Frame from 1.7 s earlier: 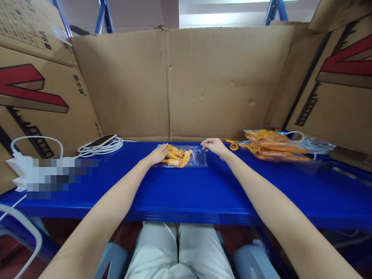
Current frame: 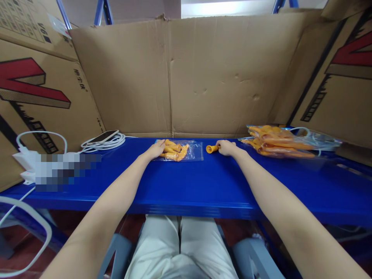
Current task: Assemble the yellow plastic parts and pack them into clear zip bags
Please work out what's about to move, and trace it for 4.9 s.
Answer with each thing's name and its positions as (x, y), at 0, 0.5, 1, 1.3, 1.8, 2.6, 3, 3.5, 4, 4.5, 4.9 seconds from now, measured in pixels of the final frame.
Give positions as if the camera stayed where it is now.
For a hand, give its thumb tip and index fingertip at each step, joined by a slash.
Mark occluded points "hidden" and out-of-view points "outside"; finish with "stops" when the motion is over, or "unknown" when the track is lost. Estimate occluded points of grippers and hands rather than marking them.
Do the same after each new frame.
clear zip bag with colorful header: (180, 150) (180, 151) (181, 152) (183, 152) (182, 151) (181, 153) (181, 153) (181, 153) (183, 152) (178, 154) (183, 158)
yellow plastic horn: (213, 149) (203, 145) (196, 147) (190, 149) hidden hidden hidden hidden hidden hidden hidden
bunch of yellow plastic parts: (174, 151) (175, 151) (176, 152) (177, 152) (178, 152) (179, 154) (179, 154) (179, 154) (179, 153) (178, 155) (183, 157)
left hand: (165, 143)/(166, 140) (165, 144)/(170, 141) (170, 145)/(176, 144) (171, 141)/(175, 142) (173, 138)/(179, 143) (174, 144)/(173, 140) (173, 144)/(174, 141) (172, 143)/(173, 140) (170, 144)/(172, 139) (168, 145)/(172, 144) (172, 142)/(171, 145)
right hand: (220, 150)/(215, 148) (211, 146)/(208, 145) (202, 149)/(198, 148) (196, 151)/(194, 150) (191, 152)/(190, 150) (192, 153)/(189, 150) (191, 153)/(193, 152) (190, 152)/(192, 150) (195, 141)/(195, 148) (198, 147)/(200, 149) (204, 143)/(204, 144)

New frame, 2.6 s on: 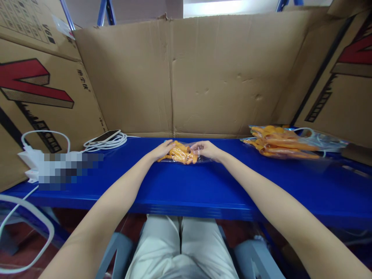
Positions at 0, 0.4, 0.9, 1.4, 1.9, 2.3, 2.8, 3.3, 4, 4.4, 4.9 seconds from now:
clear zip bag with colorful header: (183, 153) (183, 153) (183, 153) (184, 152) (180, 154) (184, 158) (187, 163) (186, 165) (185, 167) stops
bunch of yellow plastic parts: (181, 153) (181, 153) (180, 154) (181, 153) (179, 155) (184, 157) (187, 164) (186, 166) stops
left hand: (175, 144)/(174, 139) (175, 143)/(175, 141) (174, 142)/(174, 140) (171, 143)/(174, 139) (169, 145)/(173, 144) (174, 142)/(172, 145) (175, 146)/(170, 142) (171, 148)/(170, 150) (175, 148)/(171, 145) (173, 149)/(174, 146) (166, 151)/(171, 153)
right hand: (193, 153)/(191, 150) (193, 153)/(194, 152) (192, 152)/(194, 150) (197, 141)/(196, 148) (200, 147)/(201, 149) (205, 143)/(206, 144) (199, 147)/(201, 145) (199, 149)/(198, 147) (198, 149)/(197, 147) (201, 150)/(198, 148) (205, 150)/(202, 151)

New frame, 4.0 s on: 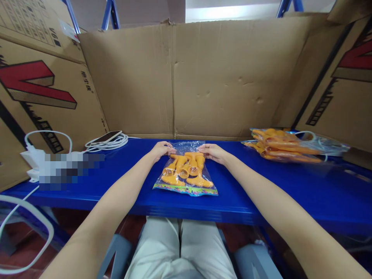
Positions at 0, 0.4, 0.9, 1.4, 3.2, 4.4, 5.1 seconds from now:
clear zip bag with colorful header: (186, 169) (186, 171) (187, 171) (185, 170) (279, 133) (291, 133) (291, 133)
bunch of yellow plastic parts: (187, 170) (186, 170) (187, 169) (186, 168) (278, 133) (285, 132) (285, 132)
left hand: (176, 150)/(172, 147) (174, 151)/(175, 147) (166, 152)/(172, 155) (167, 149)/(173, 153) (170, 143)/(175, 141) (173, 153)/(174, 150) (174, 154)/(173, 149)
right hand: (199, 151)/(198, 149) (201, 152)/(199, 150) (206, 152)/(203, 153) (187, 154)/(188, 153) (291, 129)/(329, 121) (206, 154)/(205, 150) (222, 144)/(221, 144)

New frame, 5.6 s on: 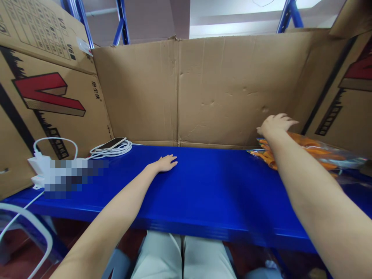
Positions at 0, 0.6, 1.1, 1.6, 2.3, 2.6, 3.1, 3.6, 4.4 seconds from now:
clear zip bag with colorful header: (302, 144) (298, 145) (268, 138) (191, 153) (193, 157) (194, 157) (190, 150) (196, 136) (197, 121)
bunch of yellow plastic parts: (298, 143) (300, 145) (269, 138) (189, 152) (192, 157) (191, 156) (190, 150) (196, 141) (195, 153)
right hand: (258, 127)/(275, 118) (274, 135)/(283, 135) (248, 134)/(251, 135) (200, 154)/(193, 151) (194, 169)/(190, 151) (193, 168)/(189, 158) (201, 150)/(196, 148) (207, 123)/(207, 123) (212, 99)/(210, 100)

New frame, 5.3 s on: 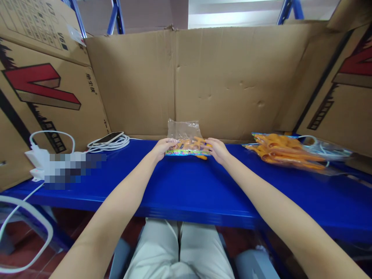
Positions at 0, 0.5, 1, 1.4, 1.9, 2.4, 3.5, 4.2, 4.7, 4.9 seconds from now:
clear zip bag with colorful header: (186, 140) (194, 142) (193, 143) (187, 146) (199, 131) (138, 110) hidden (133, 142) stops
left hand: (180, 143)/(178, 143) (178, 136)/(176, 145) (175, 134)/(177, 141) (168, 132)/(171, 135) (198, 159)/(208, 145) (143, 129)/(152, 119) unknown
right hand: (205, 140)/(205, 139) (209, 140)/(207, 141) (207, 139)/(206, 138) (201, 141)/(199, 143) (214, 133)/(211, 133) (208, 143)/(204, 141) (208, 153)/(202, 153) (197, 150)/(192, 148) stops

